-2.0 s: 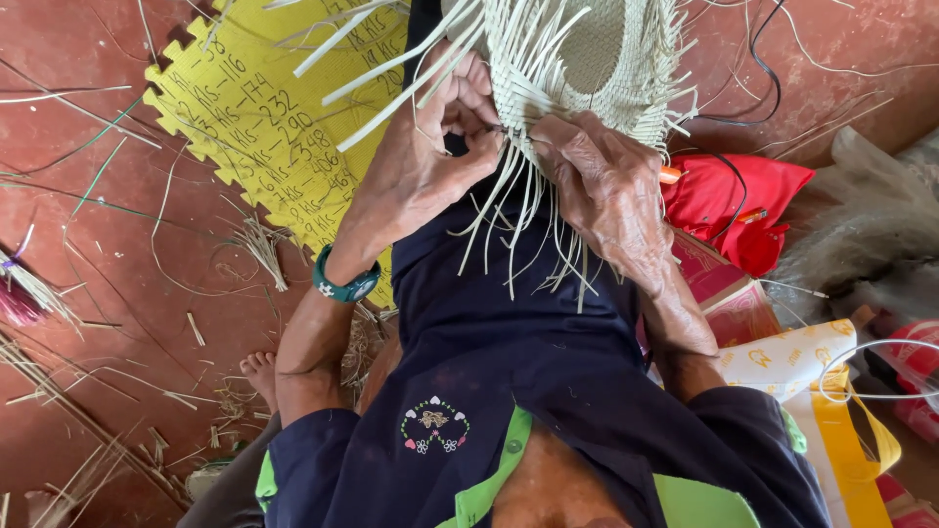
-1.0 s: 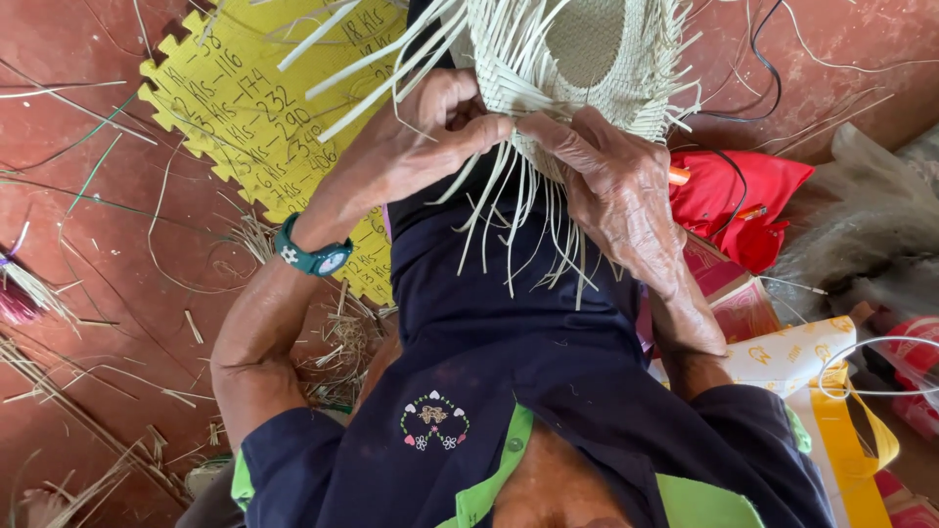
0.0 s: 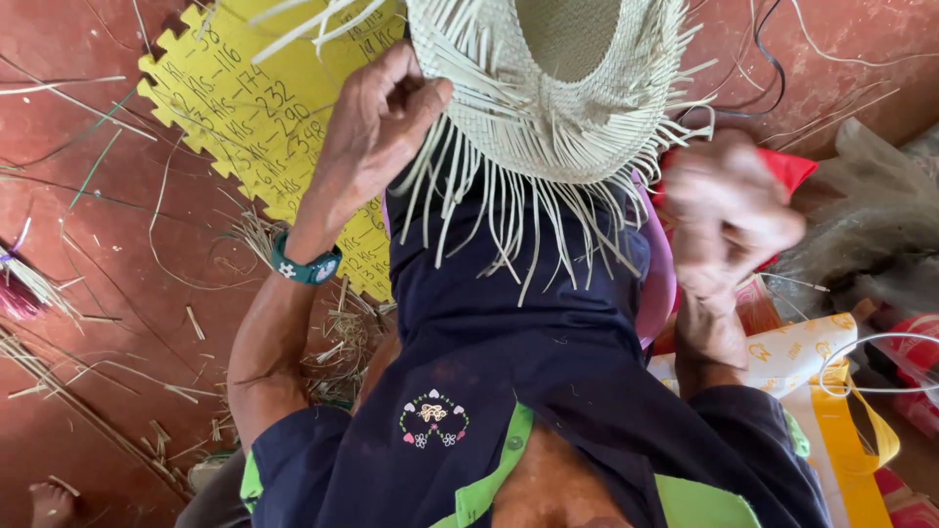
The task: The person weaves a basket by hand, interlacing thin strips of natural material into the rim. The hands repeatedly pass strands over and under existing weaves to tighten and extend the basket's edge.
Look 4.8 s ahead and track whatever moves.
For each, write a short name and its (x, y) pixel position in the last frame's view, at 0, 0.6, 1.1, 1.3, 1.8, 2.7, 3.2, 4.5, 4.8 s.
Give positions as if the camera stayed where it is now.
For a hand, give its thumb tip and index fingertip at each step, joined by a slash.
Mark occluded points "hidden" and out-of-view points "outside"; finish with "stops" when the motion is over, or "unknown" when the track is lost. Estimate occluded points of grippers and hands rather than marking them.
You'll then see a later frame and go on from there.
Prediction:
orange-handled weaving tool: hidden (651, 167) (659, 180) (658, 181) (656, 183) (640, 155) (632, 139) (642, 165) (640, 163)
left hand: (444, 87)/(412, 105) (464, 118)/(458, 134) (473, 122)/(472, 134) (474, 125)/(473, 133) (477, 127)/(463, 141) (478, 134)/(458, 138) (477, 123)/(462, 130) (455, 106)/(436, 144) (454, 101)/(438, 139)
right hand: (673, 193)/(660, 168) (555, 131)/(499, 105) (568, 141)/(507, 108) (562, 143)/(504, 113) (568, 139)/(510, 106) (551, 145)/(554, 101) (507, 116)/(511, 103) (538, 133)/(490, 104) (542, 133)/(487, 100)

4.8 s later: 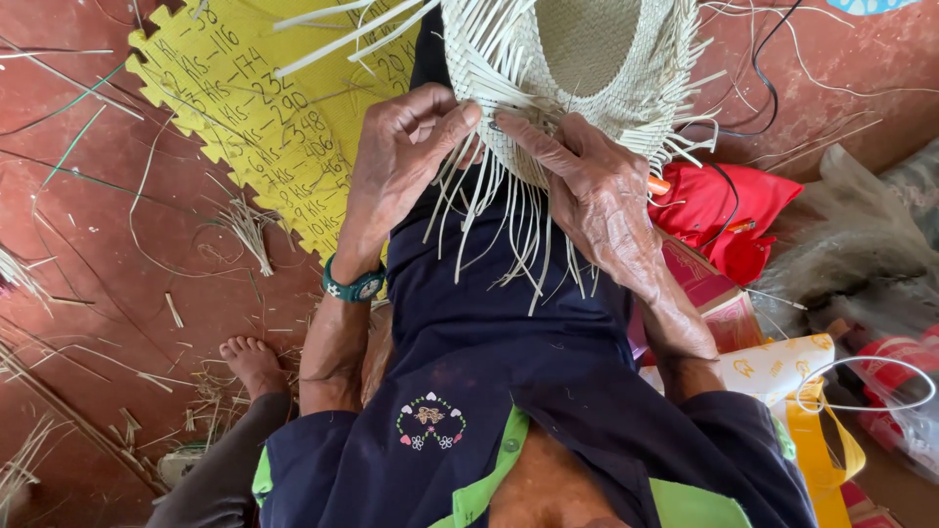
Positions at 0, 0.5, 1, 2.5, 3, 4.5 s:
orange-handled weaving tool: (657, 186) (665, 186) (676, 204) (663, 129) (671, 139) (677, 142)
left hand: (478, 113)/(457, 149) (486, 118)/(471, 148) (499, 134)/(489, 144) (514, 137)/(508, 135) (496, 127)/(500, 148) (500, 141)/(484, 152)
right hand: (559, 149)/(510, 114) (562, 151)/(515, 120) (595, 171)/(518, 122) (556, 122)/(539, 119) (583, 126)/(529, 114) (557, 128)/(543, 127)

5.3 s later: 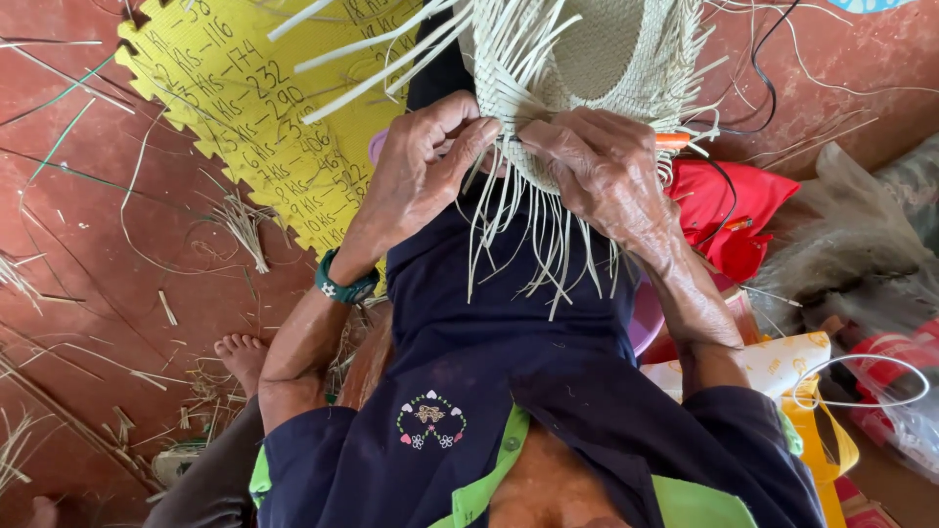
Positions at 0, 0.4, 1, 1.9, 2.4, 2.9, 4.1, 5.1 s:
woven straw basket: (584, 79) (586, 76) (588, 75) (583, 77) (584, 76) (583, 84) (577, 88) (556, 90)
orange-handled weaving tool: (671, 141) (669, 141) (671, 144) (671, 151) (669, 151) (677, 169) hidden hidden
left hand: (497, 126)/(469, 157) (466, 128)/(491, 117) (494, 194)/(501, 183) (493, 138)/(488, 121) (491, 132)/(492, 117) (501, 139)/(481, 123) (496, 133)/(474, 130) (441, 89)/(425, 121)
right hand: (547, 134)/(532, 134) (542, 126)/(548, 124) (542, 129)/(549, 128) (533, 135)/(541, 132) (541, 126)/(548, 130) (569, 135)/(533, 127) (613, 159)/(570, 121) (703, 175)/(694, 142)

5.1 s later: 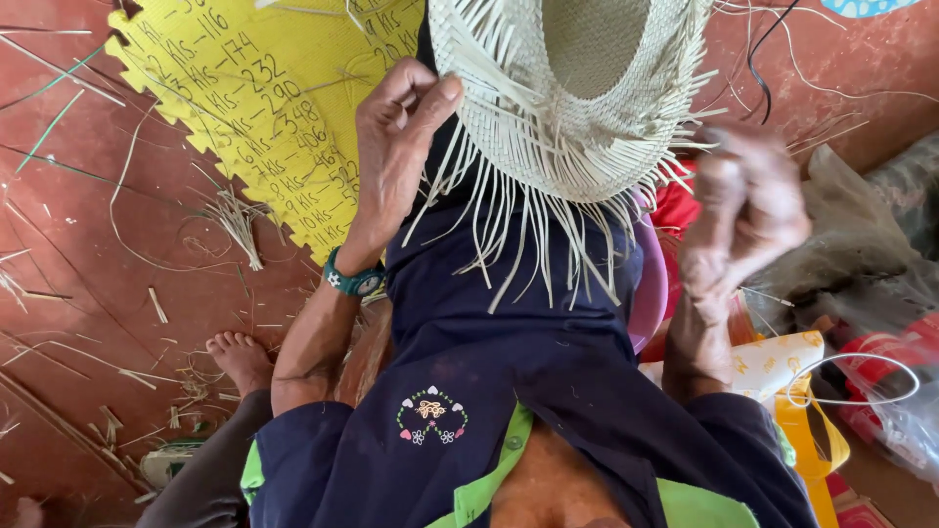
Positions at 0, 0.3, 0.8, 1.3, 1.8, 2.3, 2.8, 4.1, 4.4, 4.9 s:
woven straw basket: (568, 88) (566, 84) (570, 85) (580, 84) (578, 82) (577, 81) (580, 77) (594, 79) stops
orange-handled weaving tool: hidden hidden (646, 196) (677, 212) (661, 187) (676, 147) (666, 149) (688, 151) stops
left hand: (453, 84)/(434, 117) (454, 99)/(454, 122) (468, 115)/(476, 105) (489, 122)/(475, 141) (508, 122)/(502, 130) (502, 121)/(500, 126) (511, 135)/(482, 140) (516, 140)/(509, 161) (492, 114)/(493, 119) (522, 132)/(525, 123)
right hand: (716, 176)/(707, 143) (557, 146)/(525, 119) (558, 137)/(512, 105) (585, 162)/(513, 122) (590, 146)/(538, 122) (588, 129)/(536, 123) (572, 125)/(535, 112) (587, 141)/(552, 144) (562, 124)/(552, 127) (554, 127)/(556, 121)

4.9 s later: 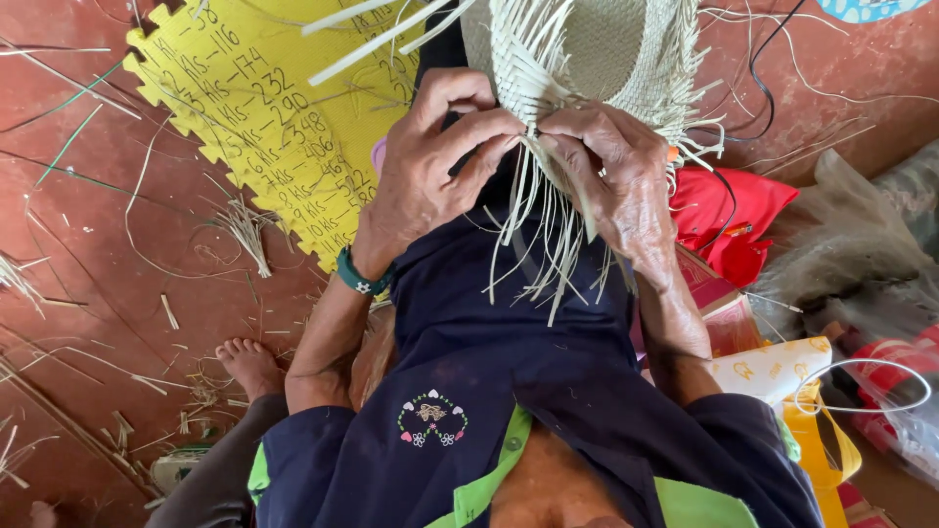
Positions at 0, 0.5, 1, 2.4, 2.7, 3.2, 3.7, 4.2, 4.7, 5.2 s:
woven straw basket: (590, 79) (595, 73) (587, 79) (587, 82) (588, 84) (583, 84) (577, 93) (574, 96) (574, 90) (578, 89)
orange-handled weaving tool: (672, 153) (681, 156) (671, 162) (676, 173) (690, 180) (710, 206) (727, 229) (701, 208) (674, 187) (672, 189)
left hand: (515, 136)/(518, 127) (488, 194)/(492, 195) (500, 134)/(498, 126) (505, 146)/(484, 116) (505, 136)/(491, 108) (511, 134)/(510, 132) (484, 114)/(458, 135) (476, 116)/(451, 140) (482, 128)/(480, 135) (496, 142)/(471, 146)
right hand: (548, 131)/(549, 125) (556, 124)/(545, 124) (557, 129)/(546, 131) (578, 140)/(542, 126) (589, 144)/(542, 124) (596, 161)/(539, 129) (647, 186)/(586, 145) (604, 177)/(571, 151) (577, 150)/(521, 124) (577, 146)/(527, 117)

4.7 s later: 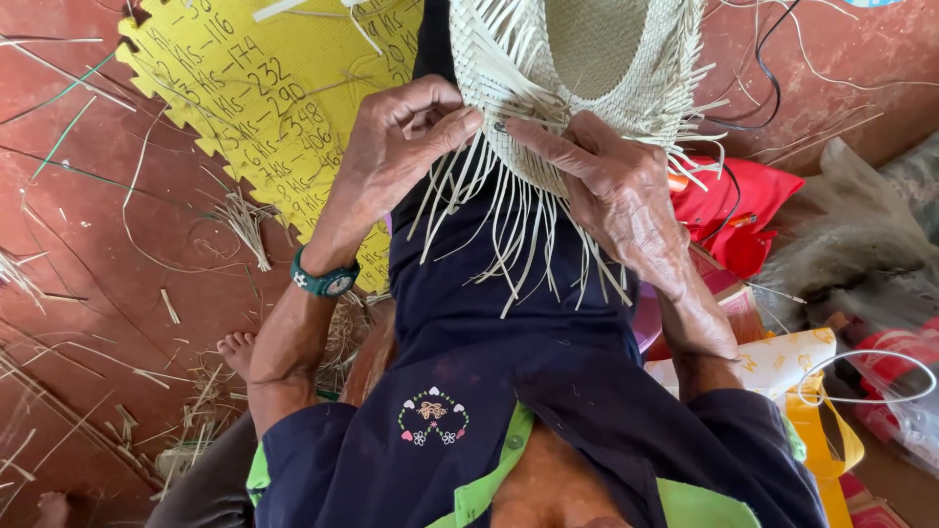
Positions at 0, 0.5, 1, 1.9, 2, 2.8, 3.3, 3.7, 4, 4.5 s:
woven straw basket: (574, 82) (578, 81) (581, 83) (586, 82) (583, 84) (592, 85) (589, 80) (590, 76) (595, 76) (600, 78)
orange-handled weaving tool: (676, 182) (674, 184) (696, 204) hidden hidden (721, 203) (694, 171) (708, 155) (718, 187) (721, 152)
left hand: (479, 123)/(477, 130) (493, 137)/(468, 142) (496, 133)/(466, 157) (516, 136)/(523, 136) (515, 132)/(509, 151) (530, 145)/(509, 165) (525, 139)/(533, 124) (511, 130)/(500, 154) (518, 143)/(505, 169) (516, 141)/(505, 164)
right hand: (577, 144)/(519, 118) (577, 140)/(524, 111) (588, 158)/(517, 128) (602, 161)/(579, 149) (606, 160)/(571, 139) (626, 168)/(550, 135) (610, 150)/(559, 135) (610, 136)/(551, 125) (610, 147)/(557, 128) (610, 134)/(550, 129)

